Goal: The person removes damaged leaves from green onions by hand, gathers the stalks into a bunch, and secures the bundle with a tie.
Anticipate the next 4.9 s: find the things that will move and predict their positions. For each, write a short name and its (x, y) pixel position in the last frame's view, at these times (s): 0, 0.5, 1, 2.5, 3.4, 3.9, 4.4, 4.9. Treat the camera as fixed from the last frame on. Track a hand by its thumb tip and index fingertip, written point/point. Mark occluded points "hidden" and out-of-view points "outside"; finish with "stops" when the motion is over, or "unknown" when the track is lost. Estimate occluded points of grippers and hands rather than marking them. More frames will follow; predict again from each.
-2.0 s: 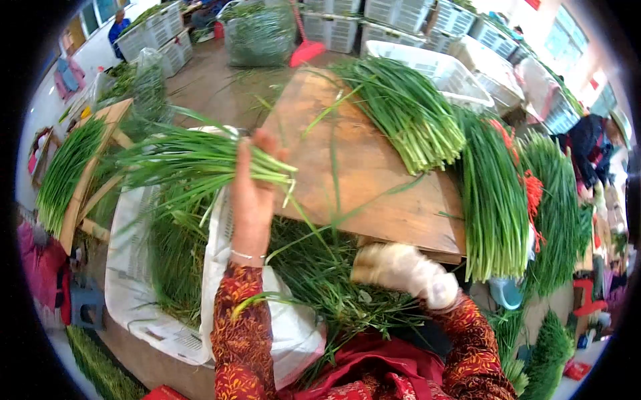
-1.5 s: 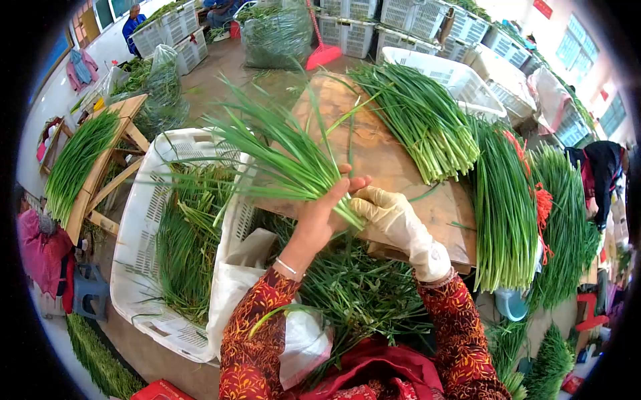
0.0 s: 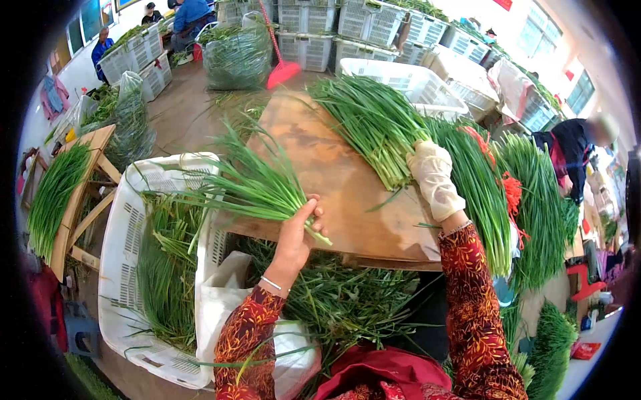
left hand: (312, 202)/(317, 199) (321, 204)/(327, 205) (315, 215)/(319, 208) (323, 220)/(324, 208) (300, 207)/(304, 190) (308, 210)/(317, 206) (274, 195)/(283, 188) (295, 197)/(301, 194)
right hand: (409, 154)/(418, 154) (343, 204)/(341, 195) (324, 194)/(324, 188) (311, 207)/(318, 196) (420, 254)/(398, 259) (309, 194)/(316, 183) (369, 250)/(354, 254) (386, 173)/(393, 167)

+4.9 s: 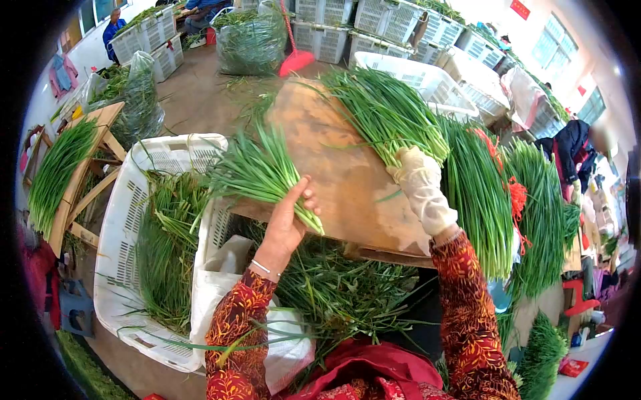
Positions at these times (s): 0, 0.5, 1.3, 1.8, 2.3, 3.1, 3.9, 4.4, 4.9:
small bunch of green onions: (265, 175) (281, 179) (243, 169) (286, 174) (289, 178) (285, 179) (279, 181) (276, 180) (267, 178)
left hand: (305, 182)/(311, 180) (332, 199)/(336, 195) (282, 172)/(285, 167) (323, 192)/(331, 191) (334, 203)/(337, 198) (325, 201)/(332, 194) (321, 208)/(326, 202) (313, 201)/(322, 192) (283, 183)/(292, 174)
right hand: (395, 168)/(403, 163) (359, 204)/(354, 210) (353, 287)/(359, 275) (402, 168)/(409, 161) (344, 225)/(351, 222) (366, 212)/(371, 212) (349, 149)/(344, 160) (368, 263)/(364, 254) (363, 194)/(367, 196)

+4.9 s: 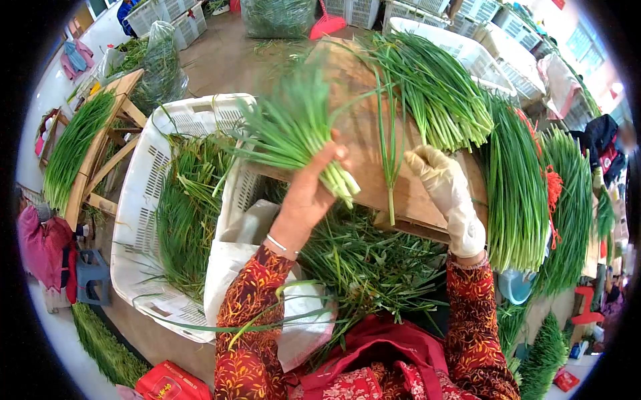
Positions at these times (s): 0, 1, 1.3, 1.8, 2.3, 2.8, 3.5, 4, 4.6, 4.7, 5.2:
small bunch of green onions: (298, 135) (319, 139) (318, 139) (317, 138) (328, 140) (306, 140) (268, 132) (297, 136) (315, 148) (317, 143) (309, 137)
left hand: (318, 140)/(328, 131) (368, 168)/(370, 164) (358, 164)/(365, 163) (364, 167)/(366, 162) (375, 174)/(380, 168) (360, 155)/(361, 151) (336, 142)/(331, 142) (361, 167)/(357, 163) (369, 188)/(370, 173) (366, 181)/(366, 163) (363, 156)/(369, 150)
right hand: (406, 159)/(409, 162) (396, 182)/(392, 177) (381, 180)/(380, 183) (369, 208)/(388, 191) (389, 182)/(387, 183) (396, 183)/(395, 178) (421, 199)/(428, 183) (389, 162)/(388, 157) (400, 105)/(397, 112) (453, 82)/(436, 92) (419, 148)/(431, 148)

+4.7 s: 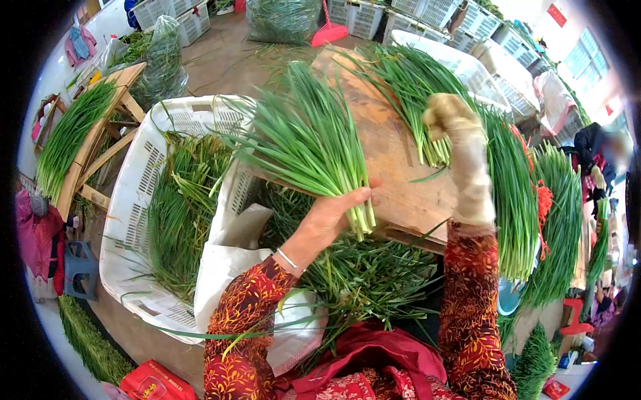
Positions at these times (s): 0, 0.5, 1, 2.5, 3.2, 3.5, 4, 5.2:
small bunch of green onions: (319, 152) (311, 145) (327, 145) (312, 149) (320, 208) (289, 195) (356, 217) (483, 260)
left hand: (364, 191)/(364, 173) (362, 166)/(368, 161) (375, 175)/(376, 171) (372, 174)/(377, 166) (364, 221)/(362, 206) (350, 204)/(350, 182) (411, 252)/(411, 230) (505, 329)/(509, 293)
right hand: (453, 100)/(437, 109) (415, 162)/(425, 162) (388, 207)/(390, 202) (416, 183)/(409, 181) (407, 247)/(405, 240) (393, 309)/(393, 298) (418, 263)/(416, 256) (466, 330)/(468, 300)

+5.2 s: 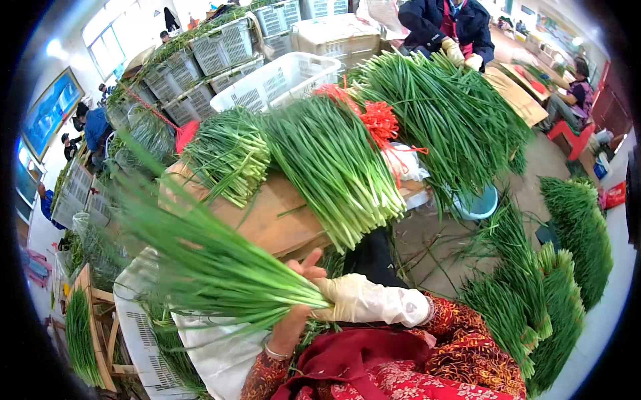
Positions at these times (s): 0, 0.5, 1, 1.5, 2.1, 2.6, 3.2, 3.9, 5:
small bunch of green onions: (230, 270) (305, 149) hidden hidden hidden hidden hidden hidden hidden
large bundle of trimmed green onions: (333, 168) (333, 168) (330, 167) (329, 173) (325, 172) (323, 174) (323, 190) (322, 206) (313, 191)
left hand: (312, 308)/(307, 268) (282, 111)/(279, 108) (347, 174)/(360, 166) (302, 204)/(274, 182) (297, 188)/(285, 175) (271, 207)/(261, 198) (302, 206)/(285, 192) (272, 242)/(277, 227) (285, 251)/(274, 230)
right hand: (312, 317)/(312, 287) (345, 218)/(345, 224) (374, 235)/(372, 239) (394, 188)/(400, 174) (351, 199)/(372, 176) (357, 178)/(379, 156) (332, 208)/(354, 177) (368, 241)/(358, 217) (317, 261)/(314, 244)

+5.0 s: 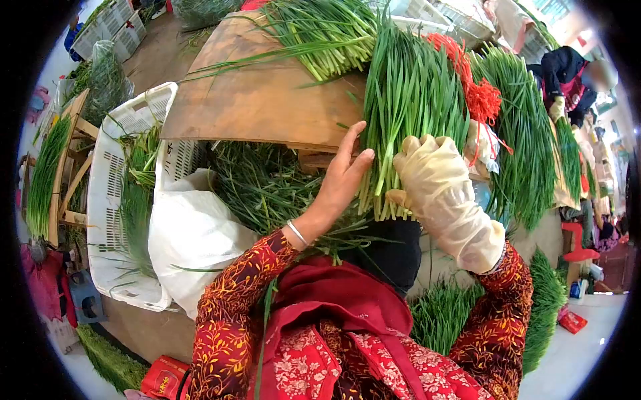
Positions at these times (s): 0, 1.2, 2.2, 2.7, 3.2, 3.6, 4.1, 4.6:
large bundle of trimmed green onions: (413, 115) (412, 134) (418, 121) stops
red plastic tie: hidden hidden hidden hidden (492, 133) (489, 132) (477, 145) (468, 194)
left hand: (372, 154)/(363, 124) (368, 125)/(368, 114) (404, 140)/(383, 114) (410, 94)/(407, 69) (497, 122)/(501, 109) (493, 122)/(492, 114) (509, 134)/(505, 132) (436, 182)/(445, 169)
right hand: (399, 184)/(410, 165) (359, 256)/(357, 245) (432, 182)/(447, 149) (512, 167)/(522, 150) (483, 128)/(487, 118) (483, 127)/(485, 117) (471, 129)/(473, 110) (516, 135)/(516, 119)

